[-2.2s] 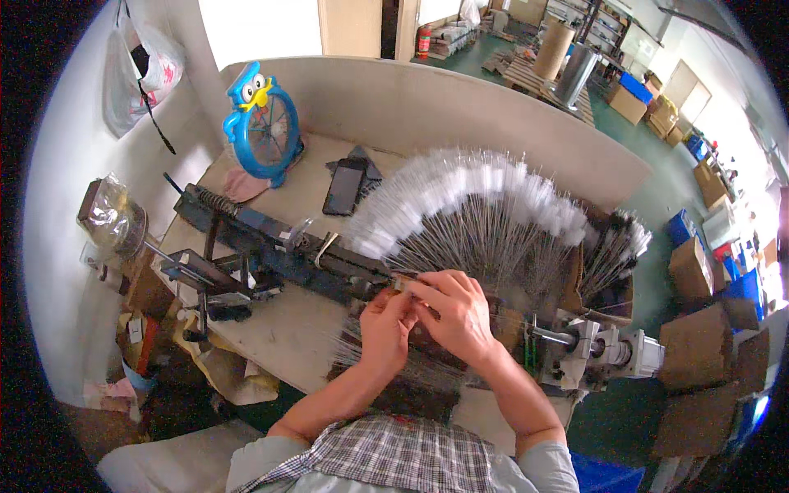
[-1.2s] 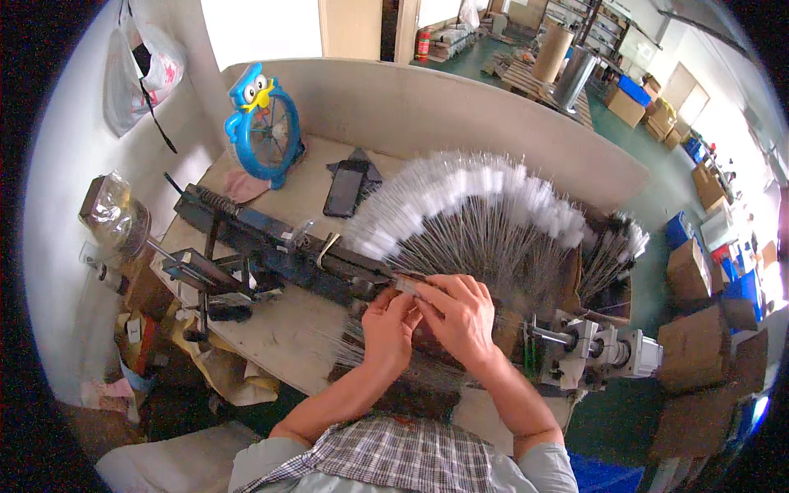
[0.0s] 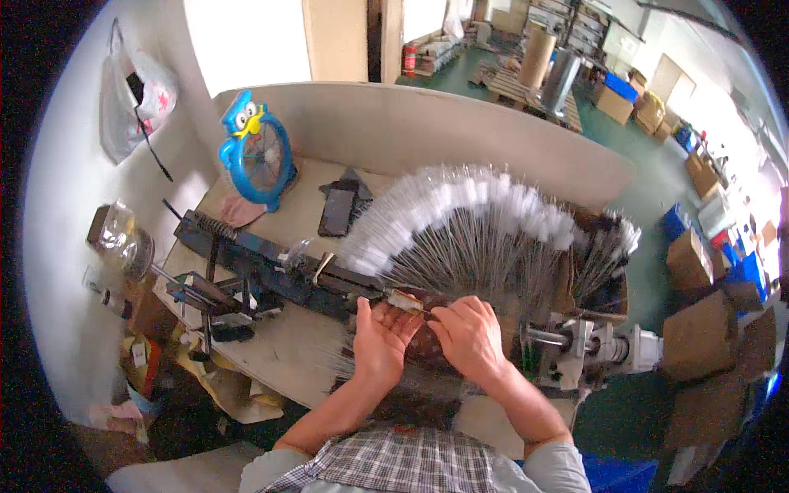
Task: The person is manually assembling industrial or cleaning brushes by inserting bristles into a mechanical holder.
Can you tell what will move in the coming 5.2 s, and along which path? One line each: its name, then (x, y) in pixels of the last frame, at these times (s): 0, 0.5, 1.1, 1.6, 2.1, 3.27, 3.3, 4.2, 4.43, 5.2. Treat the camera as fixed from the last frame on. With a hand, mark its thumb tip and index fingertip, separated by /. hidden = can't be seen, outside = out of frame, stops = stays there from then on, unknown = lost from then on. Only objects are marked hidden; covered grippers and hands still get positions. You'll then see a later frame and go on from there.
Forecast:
white-wrapped clamp lever: hidden (387, 330) (387, 330) (390, 332) (335, 308) (335, 308) (335, 308) (383, 323) (373, 321) (372, 324)
brass bristle guide tool: (402, 304) (404, 312) (404, 312) (404, 312) (404, 312) hidden hidden (403, 313) (405, 318) (410, 333)
folded metal wire stem: hidden hidden hidden hidden hidden (480, 319) (477, 319) (447, 308) stops
left hand: (362, 299)/(399, 296) (280, 331)/(289, 331) (211, 346)/(220, 342) (398, 325)/(396, 324) (388, 357)/(402, 376) (378, 344)/(379, 340) (370, 342)/(373, 340) (395, 326)/(389, 325) (391, 336)/(375, 324) (261, 317)/(268, 320)
right hand: (436, 324)/(437, 313) (470, 369)/(466, 359) (490, 382)/(485, 378) (501, 380)/(493, 371) (544, 357)/(538, 343) (397, 304)/(400, 299) (392, 301)/(395, 296) (423, 341)/(418, 329) (404, 322)/(399, 309) (417, 336)/(415, 324)

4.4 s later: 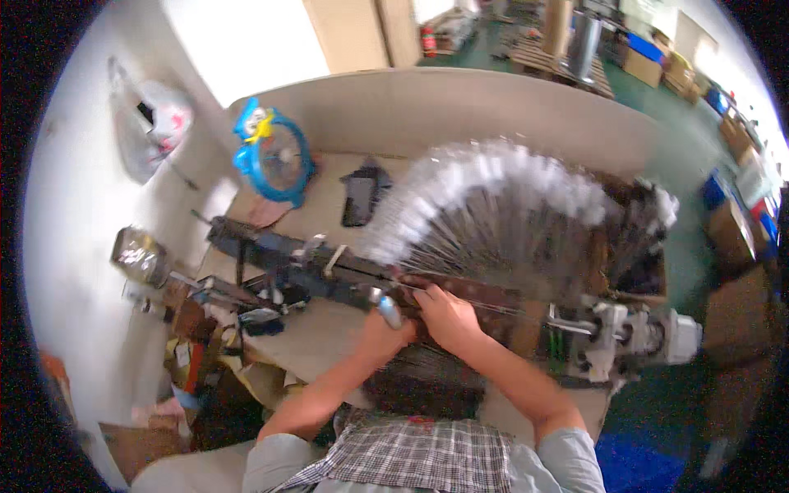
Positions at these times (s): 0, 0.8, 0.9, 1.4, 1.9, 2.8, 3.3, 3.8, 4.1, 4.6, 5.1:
brass bristle guide tool: (429, 306) (437, 321) (442, 323) (461, 292) (458, 300) (435, 294) hidden hidden hidden hidden hidden
white-bristled wire brush: hidden (297, 306) (300, 304) (443, 294) (421, 284) (424, 284) (415, 282) (422, 282) stops
left hand: (415, 325)/(400, 312) (290, 310)/(298, 312) (291, 308)/(297, 310) (429, 306)/(437, 306) (422, 294)/(428, 294) (389, 283)/(416, 285) (410, 293)/(412, 293) (407, 289)/(412, 294) (406, 287)/(415, 293) (407, 290)/(415, 290) (418, 292)/(422, 285)
right hand: (428, 310)/(422, 297) (439, 325)/(437, 313) (442, 327)/(439, 315) (473, 299)/(473, 284) (475, 305)/(476, 291) (419, 296)/(425, 276) (428, 300)/(424, 283) (428, 300)/(422, 283) (428, 300)/(422, 283) (430, 300)/(425, 282) (436, 298)/(433, 282)

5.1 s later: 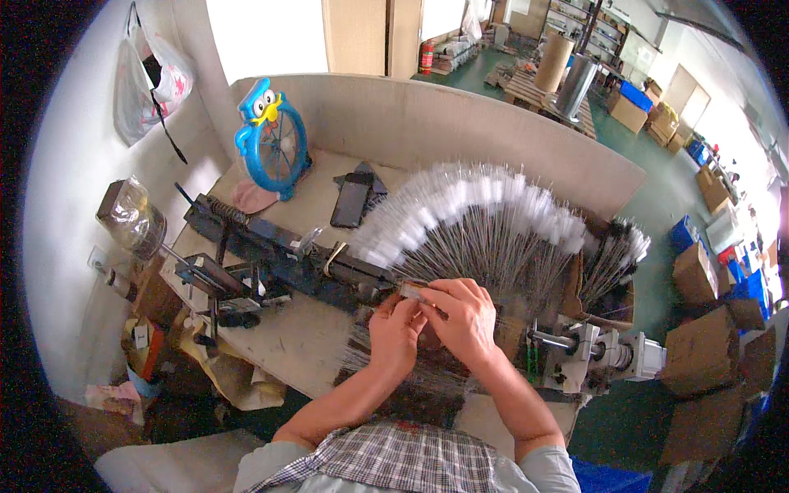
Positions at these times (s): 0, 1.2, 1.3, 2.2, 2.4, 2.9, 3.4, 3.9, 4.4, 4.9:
white-wrapped clamp lever: (395, 334) (395, 334) (395, 334) (395, 334) (395, 334) (349, 305) stops
white-bristled wire brush: (411, 292) (413, 295) (408, 295) (428, 304) (428, 304) (428, 304) (431, 316) (419, 321) hidden hidden
folded metal wire stem: hidden hidden hidden hidden hidden hidden (537, 260) (486, 264) (467, 312) (485, 320)
left hand: (410, 300)/(414, 293) (379, 293)/(412, 293) (380, 299)/(404, 293) (210, 327)/(221, 331) (294, 334)/(303, 334) (336, 283)/(361, 300) (510, 340)/(512, 323) (480, 325)/(483, 320) (449, 274)/(454, 264) (346, 305)/(363, 315)
right hand: (428, 307)/(428, 291) (450, 322)/(450, 312) (448, 325)/(450, 313) (502, 387)/(494, 375) (495, 383)/(490, 372) (501, 386)/(499, 379) (554, 338)/(552, 320) (531, 312)/(532, 305) (485, 320)/(487, 314) (399, 293)/(404, 288)

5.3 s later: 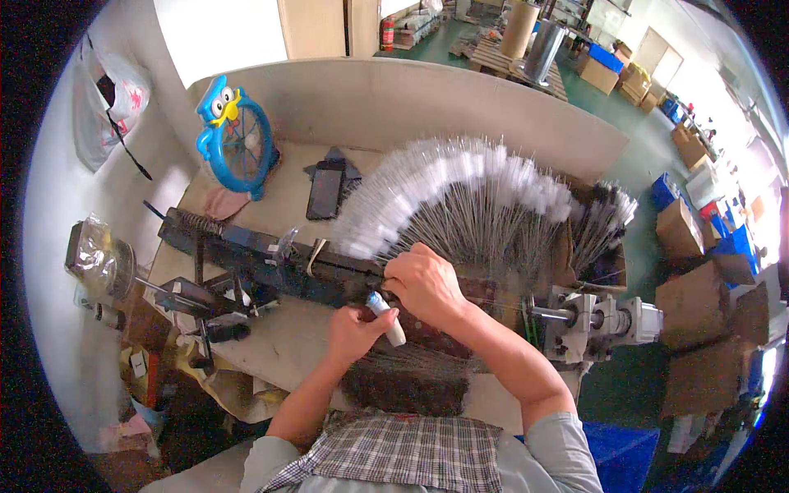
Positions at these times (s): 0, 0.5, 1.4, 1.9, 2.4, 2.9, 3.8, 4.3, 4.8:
brass bristle guide tool: hidden (403, 297) (431, 318) (449, 291) (419, 279) (414, 286) hidden hidden hidden
white-bristled wire brush: hidden hidden (260, 309) (424, 288) (398, 282) stops
folded metal wire stem: (481, 302) (449, 292) (449, 292) (449, 292) hidden hidden hidden hidden hidden
left hand: (391, 313)/(380, 322) (392, 314)/(381, 313) (258, 314)/(265, 317) (419, 298)/(425, 298) (399, 291)/(404, 294) (387, 282)/(411, 291) (403, 290)/(405, 288) (391, 291)/(401, 294) (401, 293)/(405, 286)
right hand: (389, 289)/(394, 282) (422, 325)/(415, 315) (440, 326)/(435, 313) (466, 296)/(466, 284) (442, 280)/(447, 277) (417, 283)/(417, 280) (419, 298)/(415, 281) (406, 299)/(402, 276) (420, 300)/(420, 282)

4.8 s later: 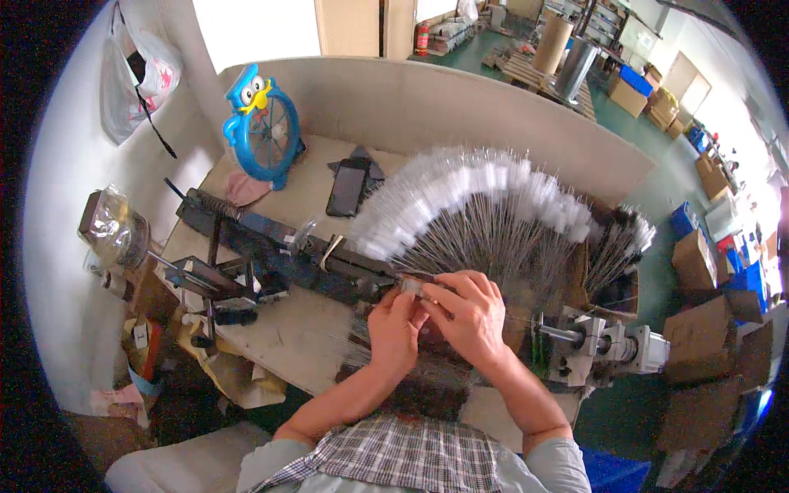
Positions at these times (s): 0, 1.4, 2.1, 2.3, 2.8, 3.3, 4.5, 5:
white-bristled wire brush: (412, 286) (419, 289) hidden hidden hidden hidden (422, 304) (430, 302)
left hand: (412, 296)/(417, 290) (408, 292)/(415, 285) (332, 315)/(332, 296) (250, 307)/(240, 291) (244, 280)/(250, 273) (289, 291)/(298, 286) (308, 304)/(330, 330) (518, 326)/(531, 301)
right hand: (431, 305)/(432, 287) (448, 308)/(449, 300) (409, 382)/(408, 374) (394, 403)/(393, 397) (361, 391)/(361, 387) (355, 385)/(353, 381) (439, 388)/(438, 381) (471, 370)/(473, 365)

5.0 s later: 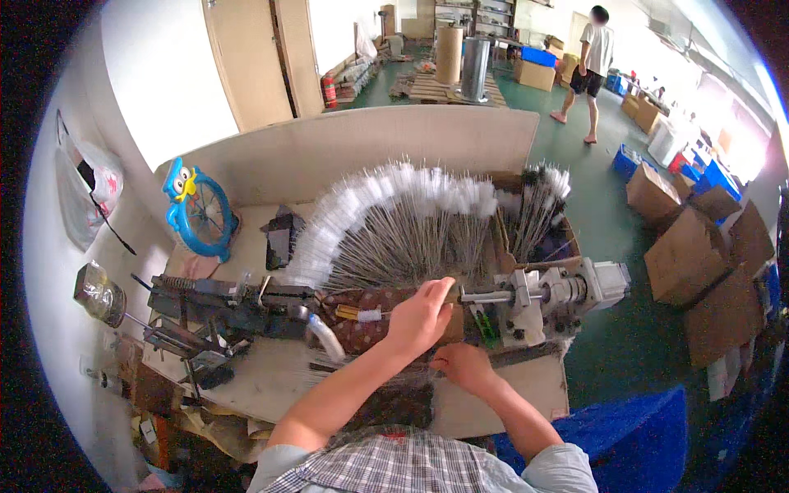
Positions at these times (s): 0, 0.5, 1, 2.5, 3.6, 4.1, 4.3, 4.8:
brass bristle guide tool: (346, 313) (346, 313) (346, 313) (346, 309) (378, 321) (384, 319) (379, 302) (394, 319)
white-bristled wire brush: (371, 316) (354, 252) hidden hidden hidden hidden hidden hidden
white bristle tuft: hidden hidden hidden hidden (241, 355) (307, 334) (345, 321) (366, 302)
folded metal wire stem: hidden hidden (496, 231) (424, 298) (370, 304) stops
left hand: (450, 306)/(450, 278) (430, 273)/(429, 271) (441, 360)/(443, 340) (352, 335)/(349, 343) (238, 361)/(246, 359) (252, 359)/(255, 360) (340, 328)/(348, 330) (364, 310)/(370, 311)
right hand: (435, 366)/(438, 362) (443, 364)/(439, 357) (503, 277)/(494, 268) (340, 299)/(338, 292) (376, 330)/(377, 314) (389, 313)/(378, 303) (386, 297)/(384, 288) (405, 310)/(398, 300)

